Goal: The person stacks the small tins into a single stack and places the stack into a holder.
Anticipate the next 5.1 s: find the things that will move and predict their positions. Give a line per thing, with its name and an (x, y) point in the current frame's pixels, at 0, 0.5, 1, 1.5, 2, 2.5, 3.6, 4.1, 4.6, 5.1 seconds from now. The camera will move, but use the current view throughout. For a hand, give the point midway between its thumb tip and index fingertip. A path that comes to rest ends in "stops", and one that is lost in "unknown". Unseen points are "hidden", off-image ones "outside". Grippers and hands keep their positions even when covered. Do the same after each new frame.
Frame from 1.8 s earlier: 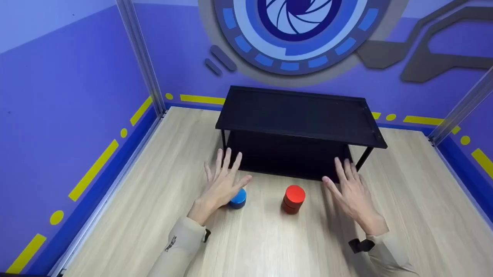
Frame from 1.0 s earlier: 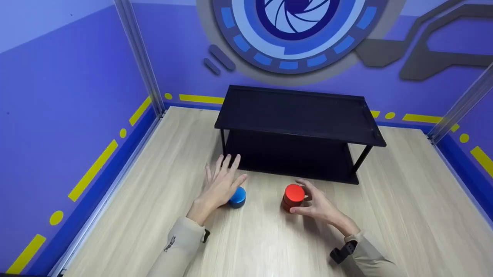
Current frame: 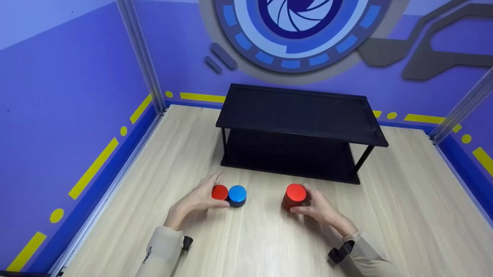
small red tin: (220, 194) (218, 195) (219, 195) (218, 193) (218, 185) (226, 181) (245, 177) (251, 175) (258, 174) (267, 175)
left hand: (229, 189) (222, 196) (224, 198) (223, 195) (223, 187) (231, 183) (249, 180) (256, 179) (263, 178) (271, 179)

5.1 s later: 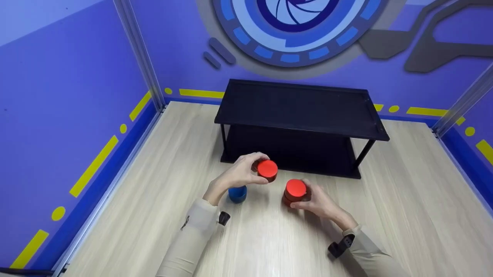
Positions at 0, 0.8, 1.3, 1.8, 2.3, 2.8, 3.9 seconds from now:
small red tin: (267, 171) (282, 175) (290, 179) (295, 182) stops
left hand: (271, 174) (286, 178) (296, 182) (300, 184) (301, 185) (301, 187) (287, 183)

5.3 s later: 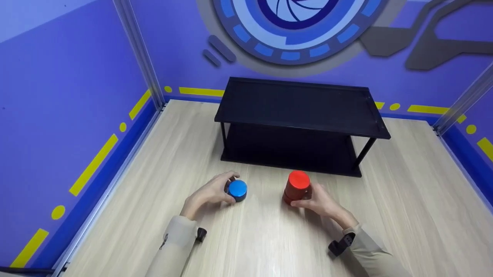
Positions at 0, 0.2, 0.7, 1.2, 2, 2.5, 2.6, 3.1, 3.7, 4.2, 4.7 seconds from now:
small blue tin: (237, 191) (237, 190) (240, 189) (246, 184) (259, 175) (264, 171) (266, 170) (274, 167) (282, 166) (289, 167) (298, 170)
left hand: (240, 192) (242, 194) (245, 191) (251, 186) (263, 178) (268, 175) (269, 174) (278, 171) (287, 170) (294, 170) (302, 173)

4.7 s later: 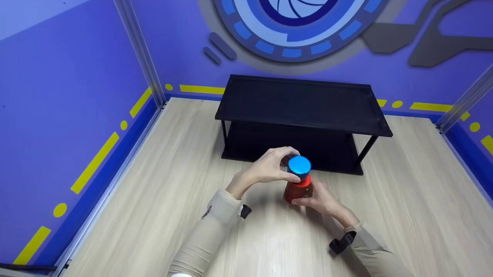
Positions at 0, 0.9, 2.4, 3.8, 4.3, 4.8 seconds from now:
small red tin: (300, 185) (300, 185) (300, 185) (300, 158) (302, 143) (303, 134)
small blue tin: (299, 168) (302, 173) (302, 173) (305, 144) (309, 128) (310, 118)
pair of stacked red tins: (295, 195) (295, 195) (295, 195) (296, 169) (299, 156) (300, 147)
left hand: (303, 171) (306, 176) (295, 194) (295, 171) (298, 159) (299, 150)
right hand: (295, 192) (295, 191) (299, 197) (300, 174) (302, 162) (302, 154)

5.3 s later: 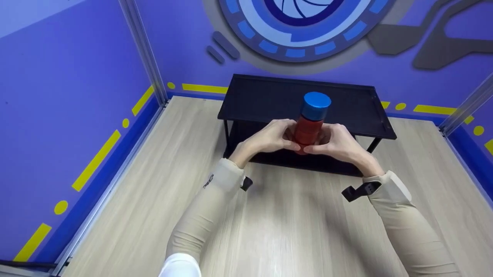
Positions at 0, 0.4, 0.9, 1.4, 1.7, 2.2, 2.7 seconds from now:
small red tin: (310, 123) (313, 113) (316, 103) (316, 94) (316, 91) stops
small blue tin: (315, 106) (319, 96) (321, 84) (322, 76) (322, 73) stops
pair of stacked red tins: (304, 138) (307, 130) (310, 119) (310, 111) (310, 108) stops
left hand: (303, 143) (305, 134) (308, 124) (309, 115) (308, 111) stops
right hand: (308, 146) (310, 136) (313, 126) (312, 118) (311, 114) stops

